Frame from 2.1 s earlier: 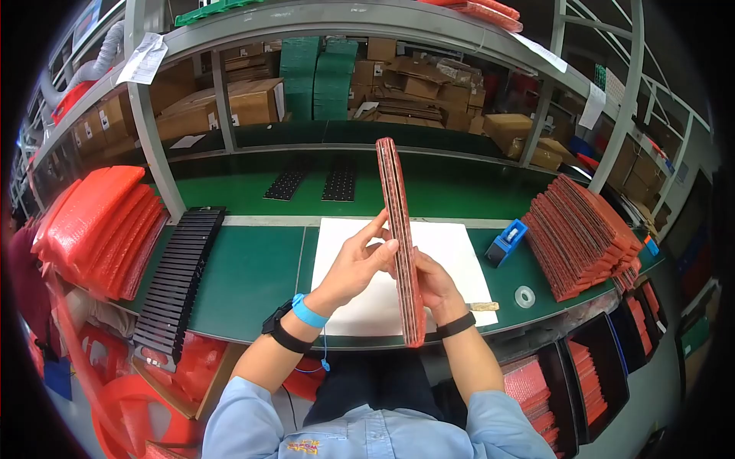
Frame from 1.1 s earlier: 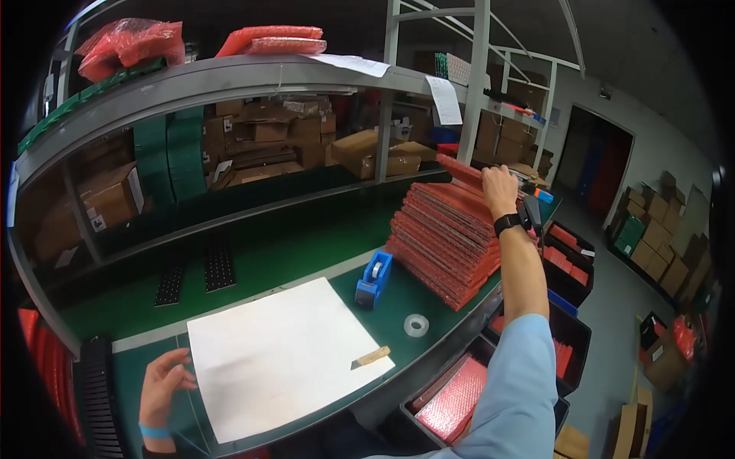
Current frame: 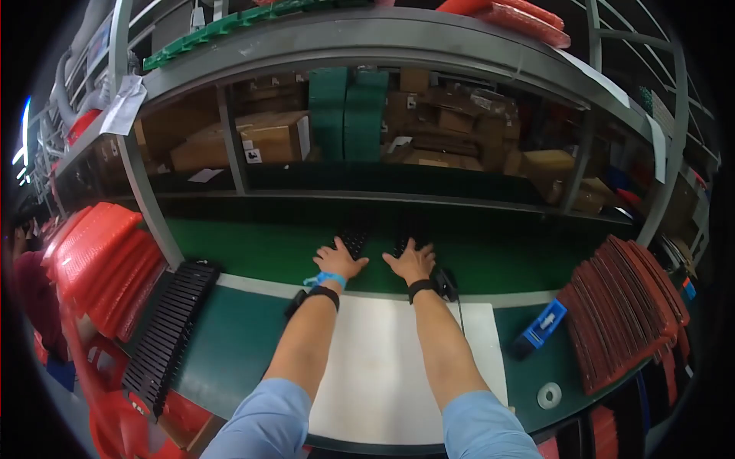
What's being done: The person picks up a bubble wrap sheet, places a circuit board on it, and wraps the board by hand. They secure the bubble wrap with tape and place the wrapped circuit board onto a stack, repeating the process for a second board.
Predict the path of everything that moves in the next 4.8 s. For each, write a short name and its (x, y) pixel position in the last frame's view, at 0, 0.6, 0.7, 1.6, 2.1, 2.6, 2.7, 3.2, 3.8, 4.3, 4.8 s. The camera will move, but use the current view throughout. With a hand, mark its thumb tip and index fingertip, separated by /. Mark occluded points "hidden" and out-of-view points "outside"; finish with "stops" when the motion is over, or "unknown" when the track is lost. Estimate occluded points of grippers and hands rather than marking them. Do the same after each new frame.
black circuit board: (353, 238) (241, 290) (240, 313) (235, 321) stops
black circuit board: (409, 235) (298, 285) (297, 312) (303, 337) stops
red bubble wrap strip: hidden hidden hidden hidden hidden hidden hidden (371, 438) outside outside outside
left hand: (364, 256)/(331, 229) (245, 317)/(224, 292) (244, 339)/(221, 313) (245, 415)/(241, 390) (288, 430)/(294, 409) (263, 447)/(268, 425) (271, 448)/(277, 429) outside outside outside outside
right hand: (387, 252)/(412, 237) (286, 322)/(305, 298) (281, 349)/(301, 327) outside outside (405, 415)/(405, 404) (403, 395)/(409, 382) (364, 420)/(366, 413) outside/(381, 455) unknown

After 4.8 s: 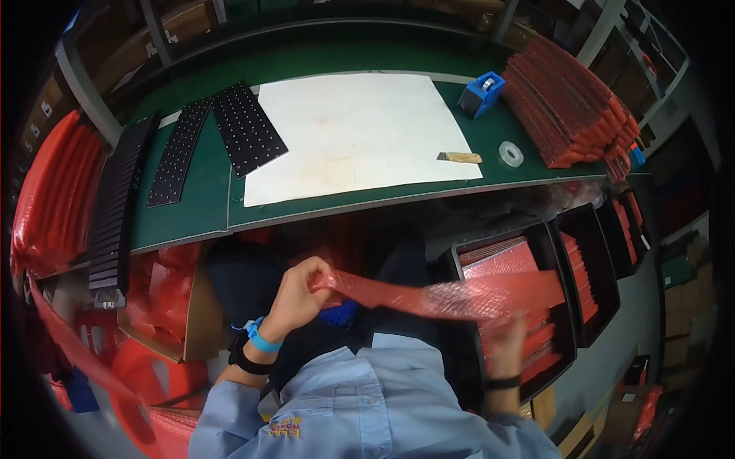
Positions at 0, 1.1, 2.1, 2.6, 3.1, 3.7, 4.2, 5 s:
black circuit board: (248, 127) (248, 127) (248, 127) (248, 127) (248, 127) (248, 127) (250, 102) (339, 106)
red bubble wrap strip: (448, 298) (469, 274) (527, 251) (366, 206) (345, 167) (346, 124) (329, 98) (355, 163)
left hand: (333, 285)/(332, 263) (306, 329)/(352, 290) (424, 262)/(420, 234) (369, 307)/(374, 305) (360, 304)/(359, 295) (367, 206)/(365, 173) (364, 213)/(367, 187) (365, 214)/(367, 187)
right hand: (516, 302)/(508, 300) (556, 240)/(538, 214) (461, 209)/(543, 101) (354, 100)/(371, 87) (325, 69)/(327, 58) (339, 60)/(343, 40) (234, 112)/(244, 89) (321, 112)/(335, 91)

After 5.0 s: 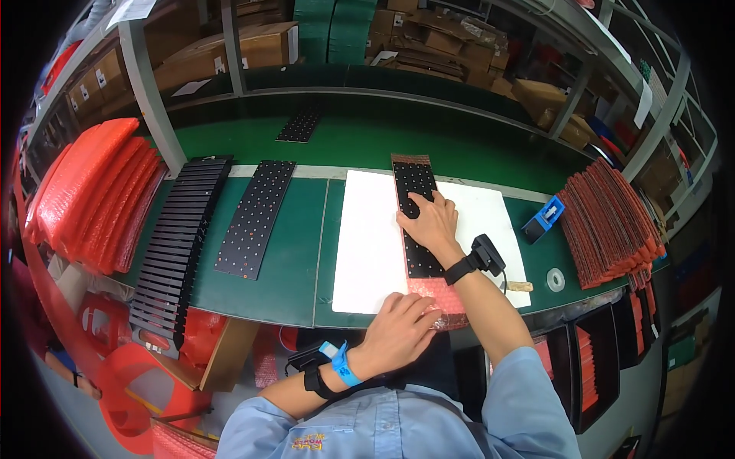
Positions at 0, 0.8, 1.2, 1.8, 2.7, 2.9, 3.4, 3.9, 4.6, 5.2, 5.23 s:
black circuit board: (420, 219) (419, 221) (423, 211) (436, 195) (411, 227) (404, 222) (400, 228) hidden hidden hidden hidden
black circuit board: (301, 123) (301, 123) (301, 123) (301, 123) (301, 123) (301, 123) (396, 129) (412, 213) (408, 226) (423, 150) (424, 138)
red bubble wrap strip: (432, 287) (433, 293) (435, 292) (434, 286) (412, 247) (408, 243) (403, 245) (410, 296) (423, 296) (415, 248) (414, 236)
left hand: (432, 332)/(439, 311) (427, 304)/(427, 276) (425, 301)/(428, 275) unknown
right hand: (399, 215)/(413, 195) (412, 165)/(413, 168) (423, 159)/(416, 153) (436, 115)/(437, 120) (419, 284)/(423, 280) (418, 290)/(415, 278) (377, 126)/(393, 120) (401, 235)/(415, 208) (410, 189)/(420, 165) (432, 86)/(432, 71) (434, 90)/(434, 74)

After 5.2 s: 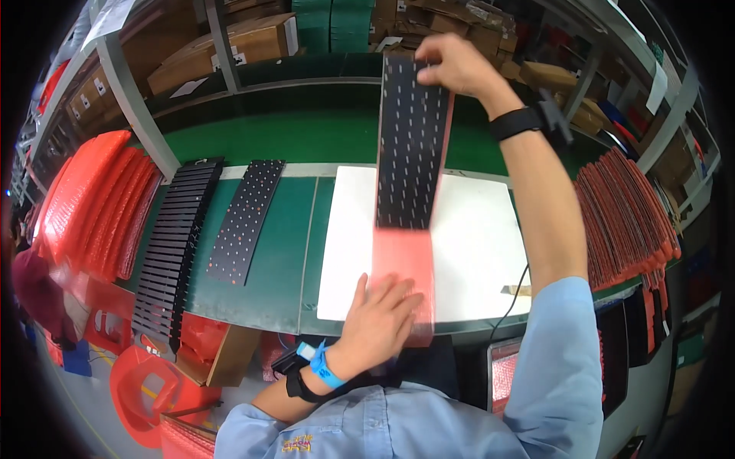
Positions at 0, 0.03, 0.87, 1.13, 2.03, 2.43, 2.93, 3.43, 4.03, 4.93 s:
black circuit board: (245, 220) (245, 220) (236, 228) (241, 234) (400, 227) (397, 225) (399, 222) (386, 170) hidden hidden
red bubble wrap strip: (403, 252) (401, 239) (390, 240) (386, 212) (392, 310) (398, 303) (415, 304) (379, 236) (375, 247) (378, 247)
left hand: (407, 317)/(417, 296) (407, 316)/(416, 295) (395, 343)/(405, 326) (396, 346)/(405, 328) (384, 346)/(389, 336) (400, 337)/(405, 313) (416, 344)/(410, 298) (409, 332)/(406, 294) (383, 359)/(392, 338) (372, 299)/(370, 266)
right hand: (420, 73)/(420, 56) (421, 77)/(420, 59) (257, 212)/(231, 210) (250, 218)/(217, 221) (373, 219)/(407, 198) (372, 210)/(403, 187) (399, 164)/(397, 151) (425, 146)/(424, 129) (390, 291)/(387, 270) (420, 313)/(418, 287)

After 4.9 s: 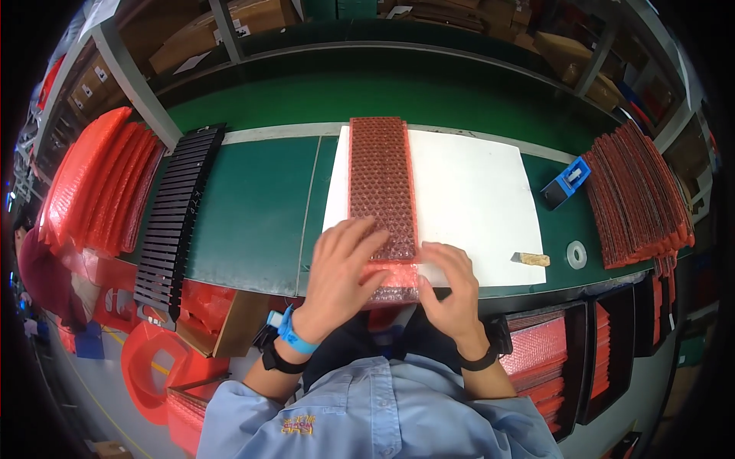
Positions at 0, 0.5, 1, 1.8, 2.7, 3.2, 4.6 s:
red bubble wrap strip: (382, 207) (380, 207) (379, 207) (373, 200) (369, 194) (371, 196) (377, 180)
clear tape roll: (577, 255) (577, 255) (577, 255) (577, 255) (577, 255) (577, 255) (404, 200)
left hand: (375, 263)/(374, 227) (382, 210)/(388, 190) (381, 192)/(386, 172) (376, 192)/(380, 174) (369, 204)/(384, 180) (366, 205)/(381, 181) (397, 205)/(409, 189)
right hand: (427, 279)/(424, 250) (364, 301)/(365, 262) (374, 370)/(367, 355) (362, 327)/(362, 315) (379, 314)/(384, 301) (374, 318)/(380, 314) (406, 228)/(404, 182)

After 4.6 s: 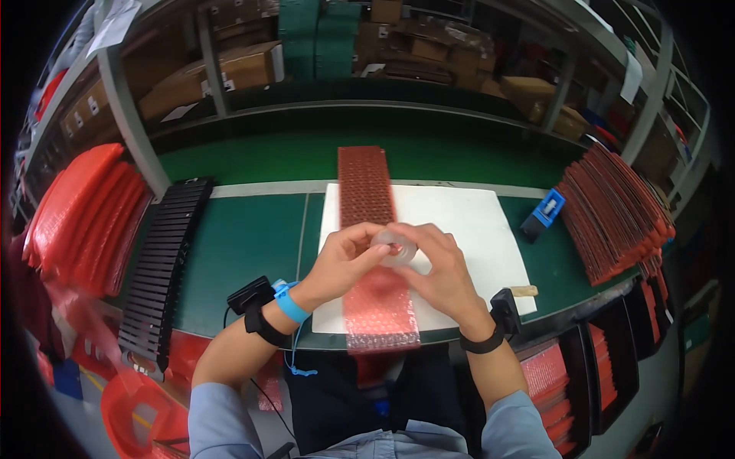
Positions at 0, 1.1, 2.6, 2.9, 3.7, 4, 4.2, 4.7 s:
left hand: (388, 252)/(397, 237) (381, 258)/(394, 239) (381, 263)/(395, 246) (379, 261)/(393, 245) (374, 257)/(386, 243) stops
right hand: (397, 274)/(393, 230) (401, 253)/(398, 241) (396, 260)/(399, 256) stops

